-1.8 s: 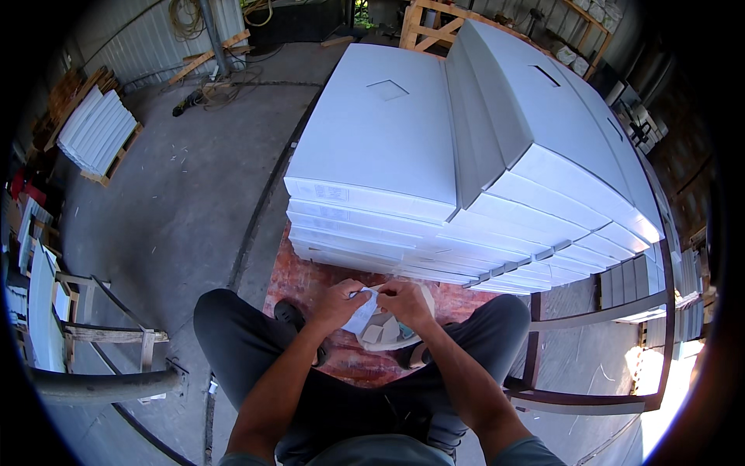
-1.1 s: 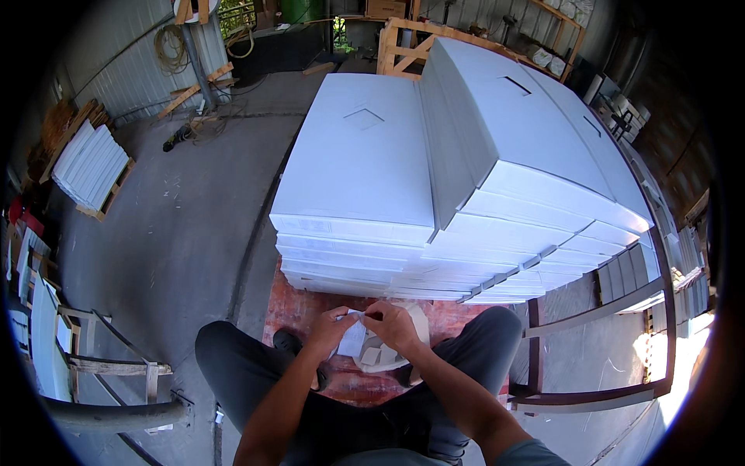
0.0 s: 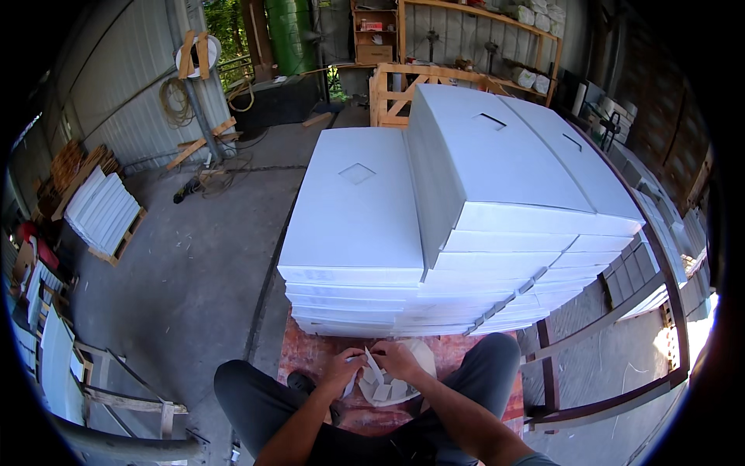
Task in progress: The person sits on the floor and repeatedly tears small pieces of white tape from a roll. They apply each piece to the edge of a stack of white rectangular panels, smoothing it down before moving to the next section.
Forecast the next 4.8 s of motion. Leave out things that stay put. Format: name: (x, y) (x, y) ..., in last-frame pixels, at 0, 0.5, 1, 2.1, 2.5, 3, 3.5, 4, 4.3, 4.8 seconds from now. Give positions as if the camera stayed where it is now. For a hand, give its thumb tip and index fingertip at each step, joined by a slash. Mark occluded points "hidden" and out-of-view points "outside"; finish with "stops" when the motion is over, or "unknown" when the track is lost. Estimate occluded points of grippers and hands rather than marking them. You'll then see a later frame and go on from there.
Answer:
white adhesive label: (372, 363) (362, 364) (379, 336) (371, 364) stops
bundle of white label sheets: (349, 383) (344, 384) hidden hidden hidden (328, 360) (327, 350) (325, 349) (339, 351) (330, 352)
left hand: (364, 357)/(366, 357) (354, 357)/(355, 359) (373, 367)/(373, 369) (320, 341)/(319, 343) (326, 335)/(325, 340) (316, 334)/(322, 338) (316, 327)/(317, 328) (316, 326)/(317, 326) (321, 331)/(322, 331) (316, 327)/(321, 329)
right hand: (371, 354)/(372, 351) (377, 346)/(379, 345) (395, 328)/(397, 329) (384, 353)/(388, 355) stops

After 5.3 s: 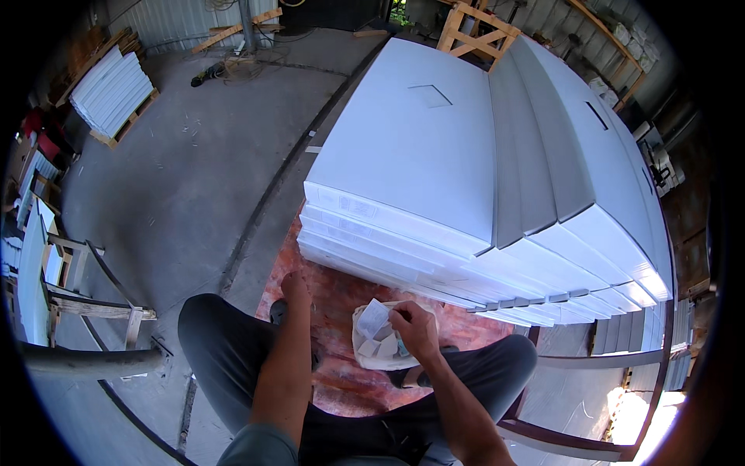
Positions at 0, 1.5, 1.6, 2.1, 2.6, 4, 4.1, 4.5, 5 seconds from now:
white adhesive label: (374, 317) (376, 310) (374, 309) (367, 301) (330, 289) hidden hidden hidden hidden
bundle of white label sheets: hidden (341, 346) (339, 347) (339, 339) hidden (308, 296) (309, 297) hidden hidden
left hand: (301, 270)/(303, 272) (365, 305)/(360, 321) (365, 310)/(359, 322) (350, 308)/(351, 311) (311, 287)/(309, 284) (325, 264)/(314, 259) (322, 264)/(311, 264) (332, 270)/(324, 272) (319, 264)/(316, 271)
right hand: (393, 313)/(395, 311) (393, 302)/(397, 302) (390, 303)/(395, 302) (389, 296)/(387, 297) (344, 293)/(344, 295) (344, 273)/(343, 270) (342, 276)/(341, 272) (340, 279)/(338, 277) (330, 272)/(331, 264)

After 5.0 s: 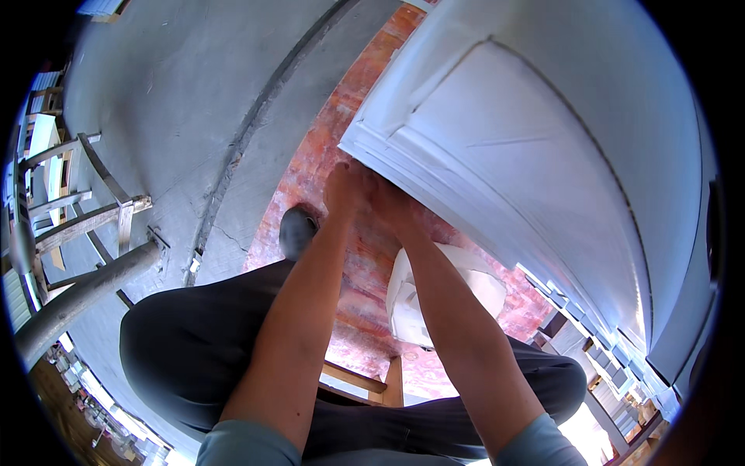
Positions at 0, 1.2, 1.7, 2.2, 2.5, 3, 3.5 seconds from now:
bundle of white label sheets: hidden (448, 353) (474, 406) (511, 368) (497, 352) (497, 384) (498, 387)
white plastic bag with paper scraps: (445, 295) (445, 295) (445, 295) (445, 295) (431, 287) (446, 361) outside
left hand: (356, 165)/(350, 170) (502, 295)/(490, 311) (532, 374)/(512, 393) (567, 341)/(558, 340) (553, 317)/(549, 308) (551, 353)/(542, 359) (548, 358)/(540, 369)
right hand: (371, 182)/(374, 167) (484, 369)/(490, 333) (511, 409)/(505, 389) (498, 348)/(501, 331) (426, 333)/(427, 325) (448, 360)/(447, 352) unknown

